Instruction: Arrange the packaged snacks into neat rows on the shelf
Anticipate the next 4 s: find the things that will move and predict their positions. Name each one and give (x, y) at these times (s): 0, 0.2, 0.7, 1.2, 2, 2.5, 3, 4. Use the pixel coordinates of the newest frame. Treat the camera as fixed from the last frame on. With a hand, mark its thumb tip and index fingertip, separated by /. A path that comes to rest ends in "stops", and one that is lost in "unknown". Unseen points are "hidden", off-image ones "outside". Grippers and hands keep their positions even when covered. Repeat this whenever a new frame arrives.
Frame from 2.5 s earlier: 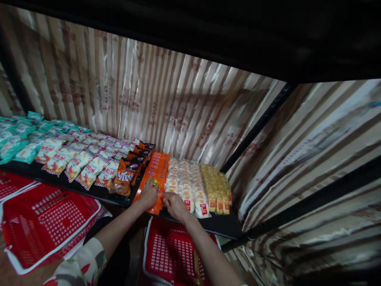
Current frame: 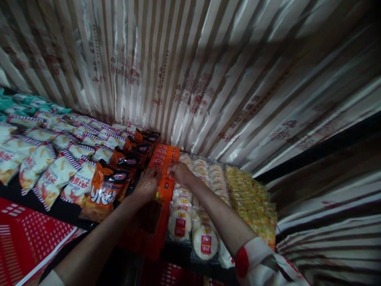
stack of flat orange snack packets: (153, 199) (153, 198) (153, 198) (158, 192) (159, 188) stops
left hand: (157, 186)/(162, 178) (157, 186)/(162, 178) (159, 184)/(163, 175) (162, 156)/(164, 156) (162, 152)/(162, 150) (163, 149)/(163, 150) (163, 148)/(163, 150) (165, 152)/(167, 152)
right hand: (173, 175)/(168, 176) (173, 175)/(168, 176) (173, 174)/(168, 176) (183, 154)/(178, 154) (179, 150)/(177, 150) (180, 151)/(177, 152) stops

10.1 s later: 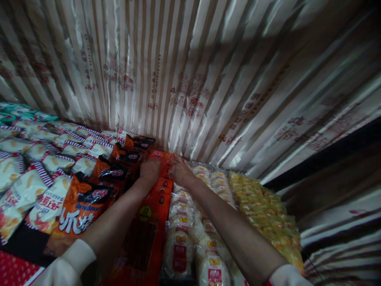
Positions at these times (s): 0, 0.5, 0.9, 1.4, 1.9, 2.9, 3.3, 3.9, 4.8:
stack of flat orange snack packets: (151, 209) (150, 210) (150, 209) (149, 209) (150, 209) (148, 213) (149, 214) (147, 216) (147, 216)
left hand: (157, 165)/(157, 167) (156, 177)/(158, 178) (158, 175)/(160, 176) (157, 174)/(159, 173) (157, 175)/(160, 175) (156, 174)/(159, 175) (157, 175)/(159, 176) (153, 182)/(156, 180) (147, 188)/(152, 184)
right hand: (170, 175)/(168, 177) (169, 174)/(168, 175) (170, 174)/(170, 177) (169, 174)/(169, 175) (169, 176)/(168, 176) (179, 178)/(170, 180) (172, 186)/(165, 187) (171, 186)/(166, 187) (168, 186)/(166, 188)

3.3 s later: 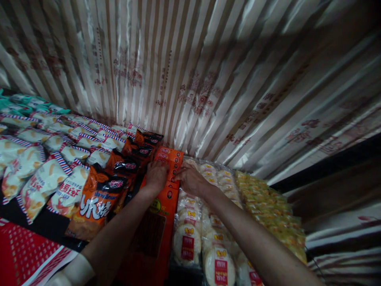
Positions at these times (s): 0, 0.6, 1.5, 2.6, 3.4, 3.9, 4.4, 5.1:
left hand: (166, 170)/(167, 171) (162, 177)/(165, 175) (156, 182)/(161, 179) (160, 177)/(164, 174) (162, 177)/(163, 176) (161, 177)/(164, 176) (161, 183)/(162, 185) (160, 183)/(162, 187)

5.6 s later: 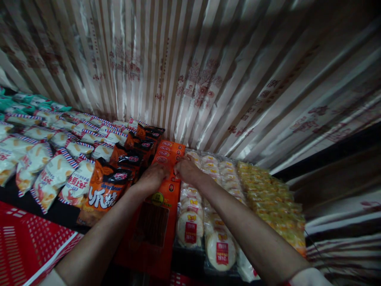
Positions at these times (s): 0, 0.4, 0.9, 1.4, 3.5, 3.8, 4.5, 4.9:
left hand: (163, 176)/(166, 182) (163, 176)/(167, 182) (163, 176)/(166, 181) (164, 175)/(166, 180) (162, 196)/(167, 195) (163, 197)/(168, 192) (170, 206)/(173, 189) (172, 213)/(173, 191)

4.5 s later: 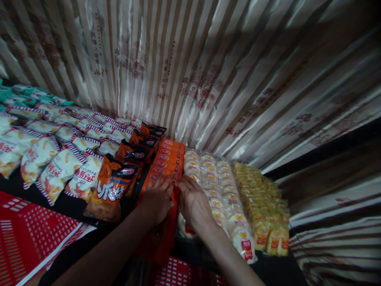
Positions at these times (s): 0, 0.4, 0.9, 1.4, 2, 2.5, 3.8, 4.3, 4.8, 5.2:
stack of flat orange snack packets: (160, 192) (160, 192) (160, 191) (161, 191) (160, 192) (160, 192) (161, 191) (160, 193) (157, 195) (160, 201)
left hand: (173, 200)/(175, 184) (175, 207)/(175, 187) (174, 208)/(174, 187) (175, 208)/(174, 186) (171, 197)/(174, 183) (167, 189)/(174, 176) (163, 185)/(169, 172) (165, 183)/(171, 173) (185, 200)/(190, 189) (161, 184)/(168, 178)
right hand: (182, 193)/(172, 183) (180, 184)/(170, 176) (178, 183)/(170, 174) (187, 182)/(177, 169) (197, 184)/(184, 173) (195, 182)/(182, 174) (166, 162)/(163, 159) (177, 165)/(172, 157) (201, 200)/(194, 184) (180, 261)/(181, 231)

